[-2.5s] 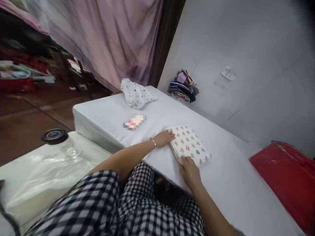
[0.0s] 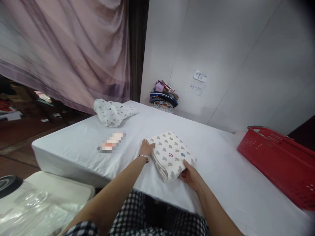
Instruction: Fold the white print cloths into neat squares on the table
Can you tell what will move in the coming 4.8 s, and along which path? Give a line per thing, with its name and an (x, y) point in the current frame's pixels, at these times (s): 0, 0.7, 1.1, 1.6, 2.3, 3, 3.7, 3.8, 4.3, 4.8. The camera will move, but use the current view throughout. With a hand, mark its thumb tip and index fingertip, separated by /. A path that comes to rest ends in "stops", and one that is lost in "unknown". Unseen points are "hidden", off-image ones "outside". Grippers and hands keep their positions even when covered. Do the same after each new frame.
folded white cloth with bear print: (172, 155) (172, 155) (171, 160) (169, 157) (183, 149) (212, 155) (178, 158) (180, 158) stops
left hand: (154, 143)/(148, 138) (157, 151)/(165, 155) (160, 155)/(161, 156) (165, 152)/(166, 152) (164, 160)/(158, 151) (193, 169)/(187, 156) (176, 170)/(172, 167) (176, 173)/(170, 169) (162, 155)/(161, 155) (163, 144)/(163, 146)
right hand: (183, 161)/(179, 164) (185, 164)/(183, 161) (184, 179)/(185, 176) (186, 171)/(187, 160) (203, 148)/(194, 138) (208, 129)/(201, 127) (175, 156)/(175, 149) (175, 161)/(175, 154) (169, 162)/(167, 157) (168, 163)/(166, 157)

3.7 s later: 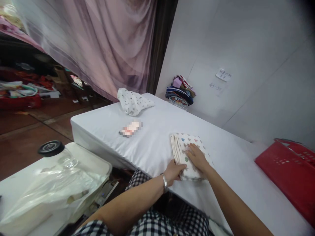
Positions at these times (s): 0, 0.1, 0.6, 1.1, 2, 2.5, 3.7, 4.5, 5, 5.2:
left hand: (188, 166)/(183, 162) (188, 168)/(182, 163) (176, 148)/(174, 148) (177, 139)/(176, 140) (178, 147)/(174, 149) (176, 143)/(177, 145) (178, 150)/(177, 152) (177, 152)/(176, 151) (177, 151)/(175, 154) (177, 148)/(174, 155)
right hand: (187, 152)/(187, 146) (187, 157)/(186, 150) (181, 157)/(179, 151) (180, 158)/(178, 152) (181, 159)/(178, 153) (181, 159)/(179, 154) (181, 160)/(179, 155) (181, 159)/(179, 154) (180, 151)/(179, 153) (180, 152)/(179, 153)

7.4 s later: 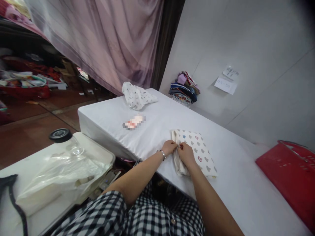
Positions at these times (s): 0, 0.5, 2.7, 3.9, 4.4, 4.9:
left hand: (177, 146)/(176, 147) (177, 145)/(178, 146) (177, 145)/(175, 147) (174, 138)/(175, 138) (176, 145)/(175, 148) (175, 146)/(176, 148)

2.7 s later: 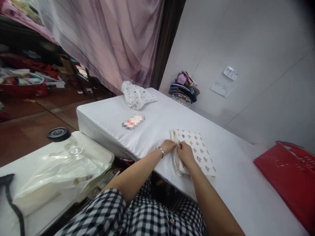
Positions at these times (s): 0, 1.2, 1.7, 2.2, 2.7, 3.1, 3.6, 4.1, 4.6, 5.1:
left hand: (176, 145)/(174, 147) (174, 138)/(174, 137) (176, 145)/(174, 148) (174, 146)/(175, 148) (176, 145)/(175, 147) (175, 144)/(172, 147) (176, 155)/(173, 156) (176, 156)/(173, 157) (175, 155)/(177, 157) (173, 152)/(175, 152)

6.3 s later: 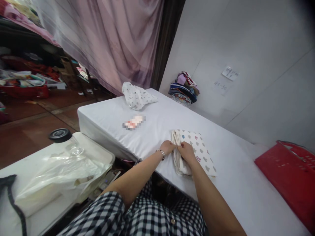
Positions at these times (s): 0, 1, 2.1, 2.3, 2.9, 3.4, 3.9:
right hand: (179, 146)/(179, 147) (178, 147)/(179, 148) (182, 147)/(179, 145) (181, 147)/(179, 145) (180, 146)/(179, 144) (177, 147)/(177, 147) (178, 153)/(176, 147)

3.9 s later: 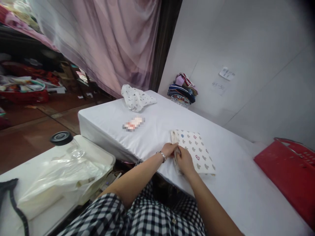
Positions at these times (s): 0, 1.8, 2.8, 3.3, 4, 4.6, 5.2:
right hand: (178, 153)/(176, 147) (172, 134)/(174, 132) (169, 132)/(172, 131) unknown

